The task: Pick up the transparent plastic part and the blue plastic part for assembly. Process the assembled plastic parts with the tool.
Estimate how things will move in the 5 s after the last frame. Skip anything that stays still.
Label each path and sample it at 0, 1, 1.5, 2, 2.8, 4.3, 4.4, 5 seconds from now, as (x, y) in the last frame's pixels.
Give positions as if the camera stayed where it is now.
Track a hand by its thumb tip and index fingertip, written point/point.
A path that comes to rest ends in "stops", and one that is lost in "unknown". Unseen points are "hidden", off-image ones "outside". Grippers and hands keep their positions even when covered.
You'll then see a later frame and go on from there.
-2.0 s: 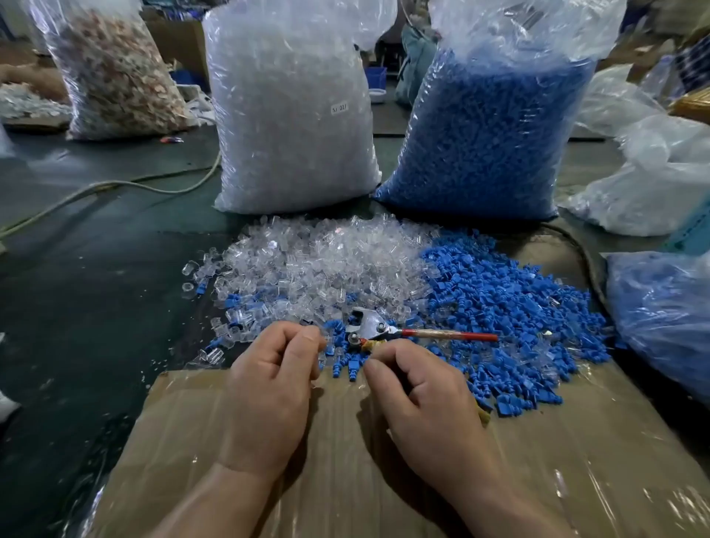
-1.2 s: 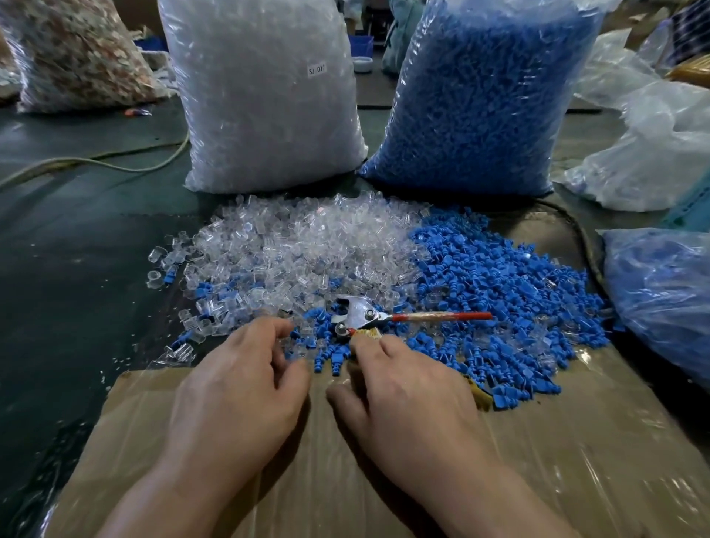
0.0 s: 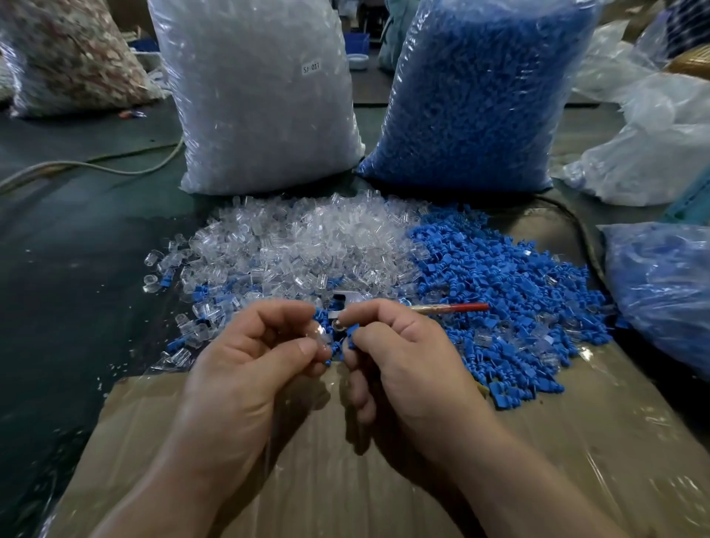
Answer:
small transparent plastic part: (316, 333) (301, 342) (309, 341) (319, 333) (326, 331) (331, 350) (321, 345) (312, 333)
small blue plastic part: (351, 332) hidden hidden (342, 336) (344, 331) (330, 344) (321, 337) (312, 327)
left hand: (318, 354)/(311, 315) (296, 342)/(297, 323) (297, 346)/(312, 330) (313, 344)/(316, 325) (326, 351)/(322, 324) (348, 356)/(328, 337) (330, 345)/(317, 332) (316, 338)/(310, 324)
right hand: (354, 337)/(334, 324) (306, 363)/(315, 342) (316, 347)/(334, 347) (347, 333)/(349, 341) (344, 337)/(336, 325) (343, 353)/(332, 319) (364, 353)/(369, 279) (390, 320)/(397, 285)

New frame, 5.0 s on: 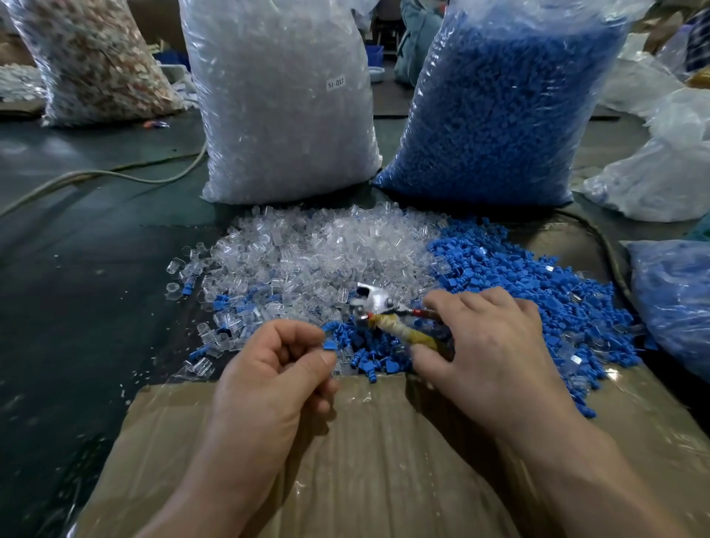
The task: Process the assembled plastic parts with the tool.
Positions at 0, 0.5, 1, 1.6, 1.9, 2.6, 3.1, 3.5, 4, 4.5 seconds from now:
pliers with red and yellow handles: (390, 315) (373, 340) (374, 344) (379, 350) (396, 326) (390, 331) stops
small transparent plastic part: (331, 352) (324, 346) (323, 344) (329, 343) (319, 346) hidden hidden (356, 462) (368, 469) (368, 469)
small blue plastic part: (331, 345) (323, 338) (322, 337) (327, 336) (320, 339) (367, 369) (366, 418) (365, 463) (367, 457) (367, 457)
left hand: (334, 357)/(329, 343) (327, 350)/(320, 333) (318, 351)/(320, 331) (323, 354)/(324, 334) (318, 352)/(321, 344) (363, 375)/(365, 356) (356, 370)/(349, 386) (367, 471)/(351, 448) (343, 391)/(333, 350) (338, 372)/(338, 365)
right hand: (411, 339)/(417, 302) (401, 382)/(391, 328) (405, 392)/(393, 324) (396, 388)/(392, 356) (403, 365)/(420, 318) (365, 367)/(379, 377) (351, 384)/(375, 419) (357, 390)/(395, 391) (337, 374)/(365, 371) (368, 354)/(360, 350)

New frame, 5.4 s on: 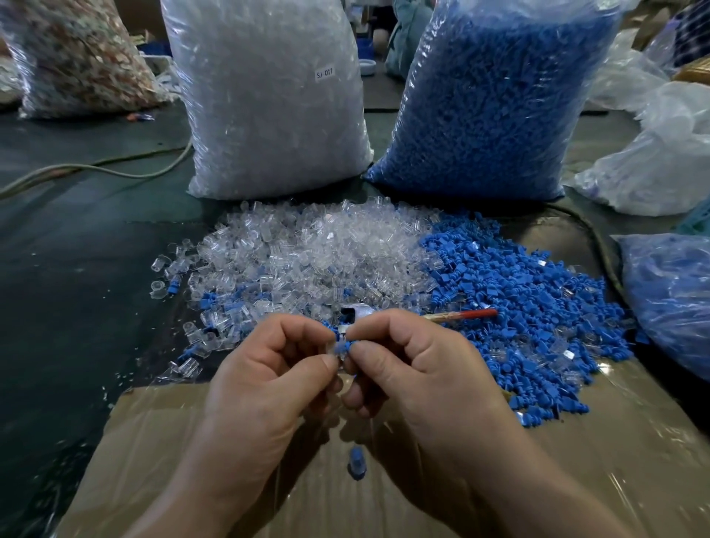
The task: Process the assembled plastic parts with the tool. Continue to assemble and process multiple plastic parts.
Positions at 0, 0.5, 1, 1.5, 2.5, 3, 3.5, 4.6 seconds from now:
pliers with red and yellow handles: (366, 312) (366, 312) (366, 312) (366, 312) (381, 332) (396, 293) (367, 343) (372, 348)
small transparent plastic part: (334, 348) (346, 349) (347, 351) (349, 349) (329, 351) (323, 344) stops
small blue plastic part: (344, 347) (349, 347) (348, 349) (342, 348) (331, 346) (325, 337) (316, 332) (319, 334)
left hand: (346, 367)/(336, 343) (353, 353)/(342, 345) (351, 359)/(352, 348) (356, 354)/(359, 340) (329, 357)/(333, 348) (326, 356)/(320, 335) (314, 350)/(311, 334) (320, 356)/(314, 336)
right hand: (352, 347)/(344, 345) (356, 345)/(348, 347) (359, 345)/(347, 343) (358, 349)/(346, 343) (381, 360)/(393, 305) (399, 329)/(405, 308) (383, 388)/(370, 331) (379, 390)/(371, 346)

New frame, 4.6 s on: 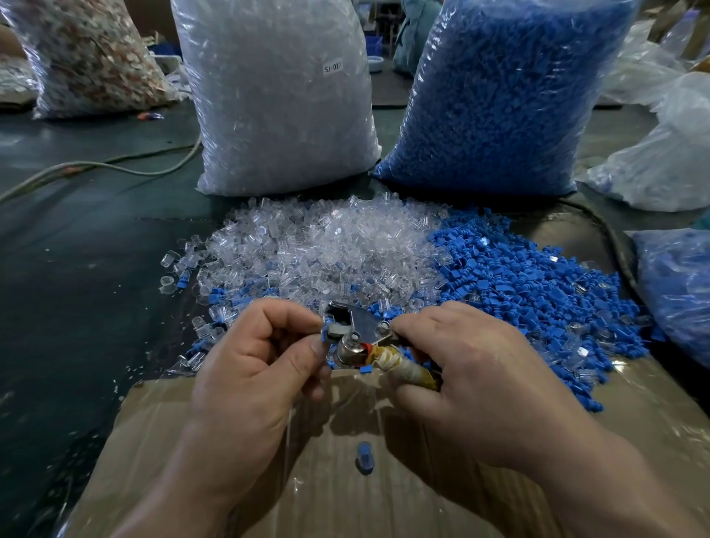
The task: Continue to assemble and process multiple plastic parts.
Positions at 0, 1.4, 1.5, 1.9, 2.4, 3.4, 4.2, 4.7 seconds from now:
pliers with red and yellow handles: (379, 341) (388, 318) stops
small transparent plastic part: (327, 334) (351, 357) (349, 359) (347, 367) (344, 379) (337, 446) stops
small blue plastic part: (326, 327) (360, 357) (356, 360) (353, 367) (348, 376) (349, 439) stops
left hand: (327, 349)/(321, 329) (339, 349)/(349, 355) (341, 341)/(347, 368) (347, 352)/(348, 373) (347, 386)/(346, 367) (331, 367)/(304, 312) (330, 381)/(339, 357) (300, 378)/(317, 338)
right hand: (386, 383)/(378, 340) (371, 366)/(376, 366) (370, 370)/(379, 372) (357, 356)/(377, 379) (369, 365)/(406, 394) (324, 371)/(340, 354) (350, 369)/(365, 368) (358, 373)/(358, 377)

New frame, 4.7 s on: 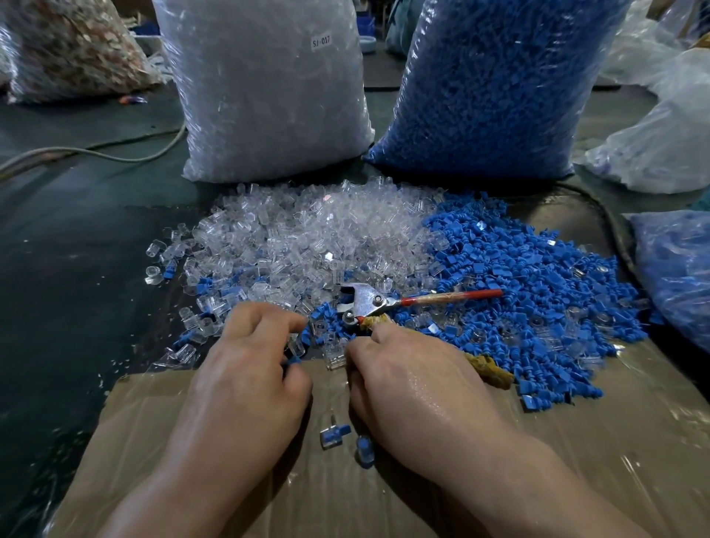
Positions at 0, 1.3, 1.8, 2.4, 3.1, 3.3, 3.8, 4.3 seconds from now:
small transparent plastic part: (295, 346) (298, 316) (303, 306) (327, 334) (331, 339) (332, 344) (316, 331) (315, 330)
small blue plastic part: hidden (364, 304) (341, 318) (338, 326) (335, 336) (330, 333) (318, 325) (315, 324)
left hand: (292, 368)/(308, 327) (301, 323)/(297, 306) (308, 318)/(296, 309) (351, 345)/(331, 325) (352, 337)/(335, 326) (346, 358)/(334, 342) (319, 342)/(312, 317) (319, 342)/(310, 319)
right hand: (351, 362)/(351, 366) (360, 308)/(352, 305) (347, 327)/(335, 311) (336, 337)/(325, 327) (346, 334)/(329, 319) (345, 338)/(330, 317) (383, 343)/(390, 266) (395, 331)/(400, 294)

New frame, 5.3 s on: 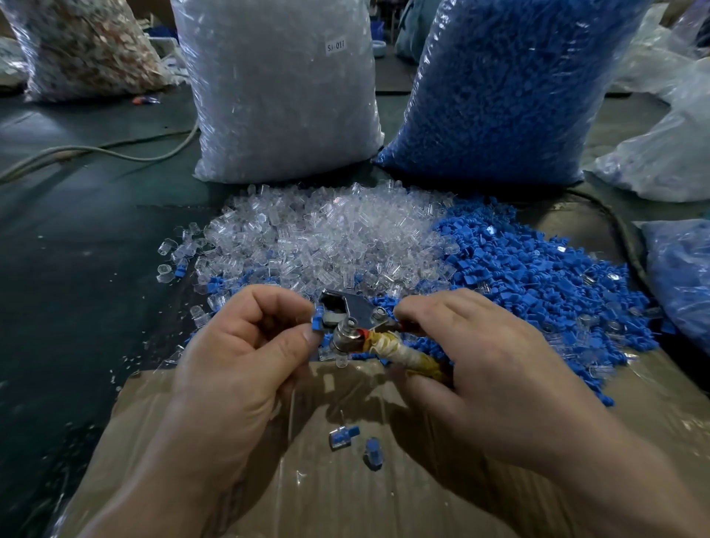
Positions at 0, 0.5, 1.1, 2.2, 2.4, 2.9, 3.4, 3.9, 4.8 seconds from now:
pliers with red and yellow handles: (376, 331) (377, 333) (396, 308) (400, 305) stops
small transparent plastic part: (317, 326) (316, 326) hidden (349, 382) (348, 395) (347, 427) stops
small blue plastic part: (316, 321) (315, 320) (342, 345) (352, 384) (335, 407) (345, 414) stops
small transparent plastic part: hidden hidden hidden hidden hidden hidden (316, 351) (331, 342) (329, 347)
left hand: (322, 340)/(321, 317) (320, 345)/(320, 318) (335, 346)/(339, 335) (356, 389)/(348, 374) (356, 423)/(343, 405) (345, 368)/(331, 323) (329, 360)/(331, 340) (320, 338)/(335, 324) (329, 343)/(325, 331)
right hand: (397, 374)/(384, 311) (384, 371)/(378, 337) (390, 334)/(409, 293) (376, 362)/(403, 393) (356, 382)/(381, 363) (342, 356)/(360, 347) (365, 354)/(374, 360) (338, 354)/(359, 357) (389, 328)/(391, 316)

